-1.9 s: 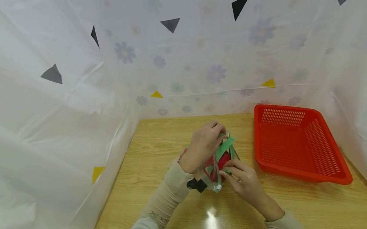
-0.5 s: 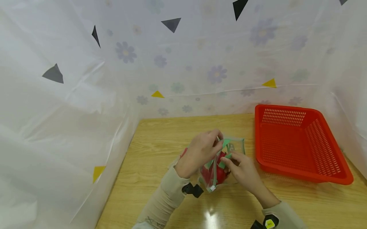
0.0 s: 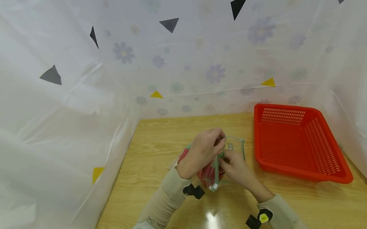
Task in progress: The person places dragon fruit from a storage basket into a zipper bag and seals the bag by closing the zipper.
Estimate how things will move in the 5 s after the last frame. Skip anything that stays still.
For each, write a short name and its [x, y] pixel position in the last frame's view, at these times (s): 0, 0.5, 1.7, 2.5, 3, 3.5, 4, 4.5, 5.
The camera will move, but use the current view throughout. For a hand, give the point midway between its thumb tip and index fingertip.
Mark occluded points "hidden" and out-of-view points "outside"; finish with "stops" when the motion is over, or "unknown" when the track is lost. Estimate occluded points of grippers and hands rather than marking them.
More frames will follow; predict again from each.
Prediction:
clear zipper bag with green print: [211, 163] [210, 163] [211, 165] [217, 164] [212, 164] [209, 161] [208, 162] [209, 159] [206, 153]
pink dragon fruit: [212, 170] [209, 172] [208, 170] [209, 169] [209, 169] [209, 169] [209, 169] [204, 165] [199, 158]
left hand: [226, 139] [228, 145] [227, 138] [224, 136] [221, 138] [216, 166] [208, 183] [198, 176] [184, 159]
right hand: [219, 161] [215, 159] [211, 154] [236, 148] [231, 146] [230, 145] [231, 144] [238, 138] [242, 131]

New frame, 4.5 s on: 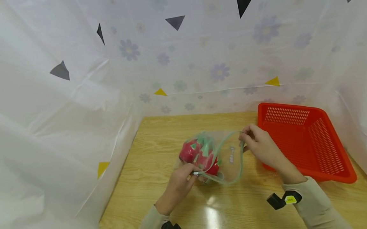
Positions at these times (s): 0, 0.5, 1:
clear zipper bag with green print: [212, 156] [209, 150] [208, 141]
pink dragon fruit: [208, 162] [203, 154] [202, 144]
left hand: [201, 173] [188, 156] [182, 136]
right hand: [241, 136] [246, 129] [249, 120]

